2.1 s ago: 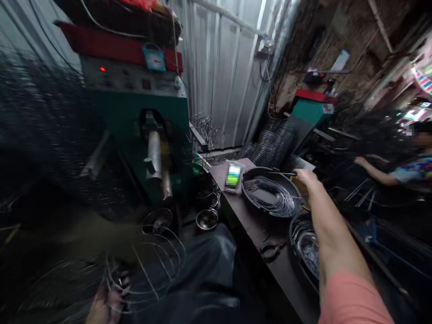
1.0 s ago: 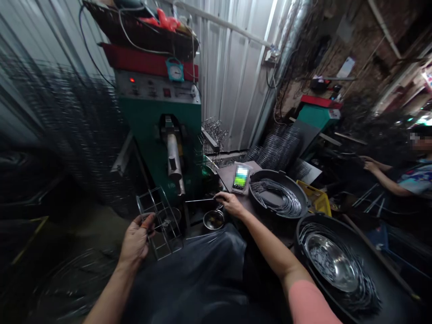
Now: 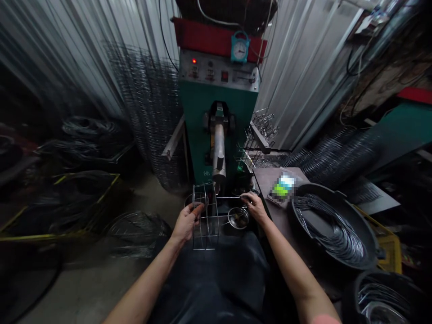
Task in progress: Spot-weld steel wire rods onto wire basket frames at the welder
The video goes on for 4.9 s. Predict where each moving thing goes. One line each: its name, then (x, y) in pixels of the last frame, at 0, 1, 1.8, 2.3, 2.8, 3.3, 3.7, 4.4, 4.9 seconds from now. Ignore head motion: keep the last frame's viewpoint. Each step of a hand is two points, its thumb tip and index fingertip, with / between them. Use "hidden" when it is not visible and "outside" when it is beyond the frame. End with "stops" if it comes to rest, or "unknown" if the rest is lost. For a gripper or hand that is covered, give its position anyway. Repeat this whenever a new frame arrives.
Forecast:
round wire basket frame: (205, 217) (207, 218) (205, 212) (206, 213) (204, 213) (206, 210) (206, 208) (208, 236) (203, 276)
U-shaped steel wire handle: (231, 198) (235, 194) (233, 190) (228, 190) (227, 191) (228, 187) (228, 184) (238, 197) (253, 283)
left hand: (204, 206)/(202, 205) (207, 202)/(203, 201) (206, 201)/(202, 201) (206, 199)/(202, 199) (204, 201)/(201, 201) (205, 195)/(203, 196) (206, 191)/(202, 192) (191, 214)/(200, 212) (194, 320)/(196, 282)
right hand: (242, 198)/(239, 198) (273, 203)/(271, 195) (235, 203)/(232, 201) (233, 198)/(230, 198) (232, 199)/(229, 199) (232, 194)/(229, 194) (231, 191)/(229, 192) (214, 256)/(209, 253) (228, 206)/(221, 218)

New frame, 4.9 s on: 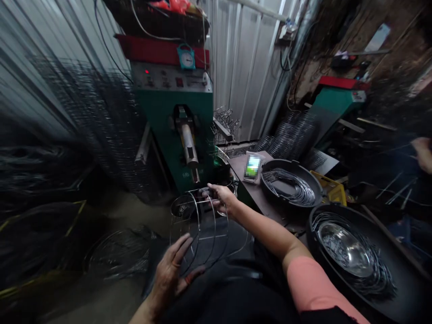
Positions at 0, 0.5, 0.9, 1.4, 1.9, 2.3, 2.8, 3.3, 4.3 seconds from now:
round wire basket frame: (196, 232) (187, 219) (191, 210) (191, 201) (192, 198) (192, 197) (189, 194) (190, 192) (192, 231)
U-shaped steel wire handle: (233, 225) (214, 199) (206, 192) (203, 184) (205, 179) (206, 177) (203, 175) (205, 170) (197, 174)
left hand: (196, 264)/(191, 237) (189, 226)/(180, 216) (189, 200)/(183, 199) (189, 188)/(185, 190) (189, 185)/(184, 188) (189, 184)/(185, 186) (187, 182)/(182, 184) (186, 179)/(181, 182) (186, 182)/(185, 174)
right hand: (205, 181)/(201, 191) (225, 195)/(222, 190) (206, 190)/(208, 191) (203, 183)/(206, 183) (201, 178)/(204, 180) (208, 184)/(212, 185) (203, 181)/(206, 182) (201, 178)/(205, 179) (210, 178)/(205, 175)

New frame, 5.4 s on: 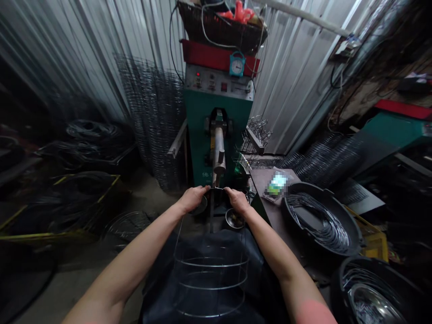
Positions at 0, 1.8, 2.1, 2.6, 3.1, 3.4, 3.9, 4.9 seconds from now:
round wire basket frame: (211, 283) hidden (218, 225) (209, 228) (208, 230) (210, 231) (210, 232) (207, 235)
U-shaped steel wire handle: (217, 188) hidden (215, 189) (215, 201) (209, 207) (212, 211) (214, 216) (224, 223)
pliers: hidden (306, 283) (308, 285) (310, 292) (232, 240) (216, 237) (217, 230) (247, 243)
right hand: (230, 194)/(224, 189) (308, 278)/(320, 281) (304, 272)/(316, 281) (312, 285)/(306, 281) (226, 257)/(226, 248) (213, 250)/(213, 246) (216, 243)/(214, 237) (246, 254)/(245, 253)

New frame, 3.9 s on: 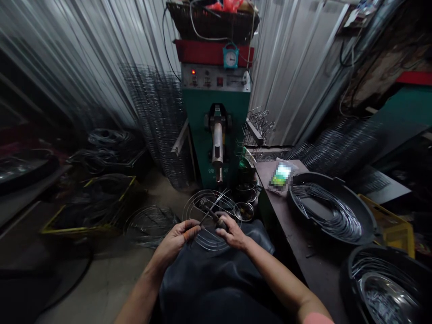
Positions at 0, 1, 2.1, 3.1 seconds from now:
round wire basket frame: (209, 221) (208, 224) (216, 263) (217, 283)
U-shaped steel wire handle: (213, 206) (224, 213) (222, 183) (219, 190)
pliers: (218, 220) (246, 232) hidden hidden
left hand: (201, 228)/(201, 229) (213, 238)/(215, 223) (200, 192)/(207, 181) unknown
right hand: (216, 231)/(216, 226) (246, 242)/(246, 241) (254, 191)/(244, 189) (233, 197)/(228, 193)

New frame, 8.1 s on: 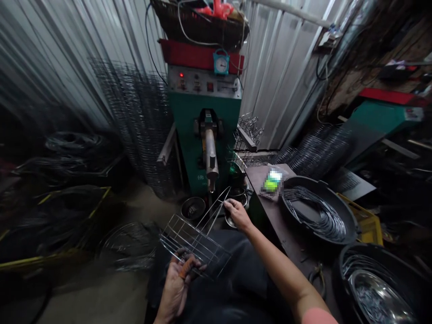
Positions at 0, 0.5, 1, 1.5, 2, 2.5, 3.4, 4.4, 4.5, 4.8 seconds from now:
round wire basket frame: (196, 247) (193, 246) (194, 243) (198, 251) (200, 245) (195, 238) (189, 232) (201, 250) (203, 259) (212, 257)
U-shaped steel wire handle: (215, 209) (213, 210) (214, 208) (216, 204) (220, 199) (220, 194) (217, 188) (221, 194) (222, 195) (230, 201)
small metal clip: (224, 202) (221, 203) (220, 202) (215, 213) (220, 206) (219, 201) (215, 193) hidden hidden hidden
left hand: (193, 259)/(184, 250) (192, 256)/(185, 249) (190, 253)/(185, 247) (210, 227)/(203, 214) (215, 217)/(212, 211) (215, 211)/(212, 207) (211, 201)/(208, 198) (213, 209)/(206, 207) (212, 208)/(205, 203) (194, 281)/(193, 259)
right hand: (224, 202)/(225, 209) (221, 202)/(222, 209) (220, 201)/(221, 208) (216, 211)/(216, 218) (220, 205)/(220, 212) (220, 200)/(220, 206) (216, 191)/(215, 197) (235, 271)/(228, 261) (238, 271)/(231, 269) (227, 246)/(223, 245)

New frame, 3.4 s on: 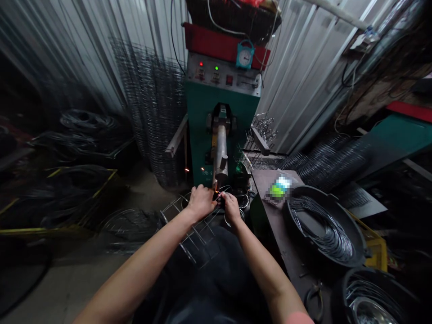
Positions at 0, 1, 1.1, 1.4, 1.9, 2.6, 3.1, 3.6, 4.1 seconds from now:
round wire basket frame: (189, 231) (200, 254) (201, 263) (210, 263) (208, 251) (205, 256) (197, 251) (191, 249) (197, 248)
U-shaped steel wire handle: (223, 189) (227, 196) (228, 198) (236, 206) (241, 211) (230, 221) (223, 219) (219, 215) (223, 211)
small metal clip: hidden hidden hidden hidden hidden hidden hidden (259, 269) (231, 211)
left hand: (215, 202)/(212, 198) (217, 211)/(210, 207) (216, 210)/(209, 204) (189, 286)/(191, 264) (204, 306)/(202, 281) (196, 270)/(189, 256) (189, 259)/(183, 244) (182, 259)/(176, 241) (189, 254)/(183, 236)
right hand: (222, 193)/(220, 198) (233, 281)/(226, 268) (237, 282)/(229, 278) (228, 254)/(224, 252) (257, 243)/(255, 232) outside (341, 294)/(335, 289) (262, 271)/(262, 272) (232, 210)/(230, 216)

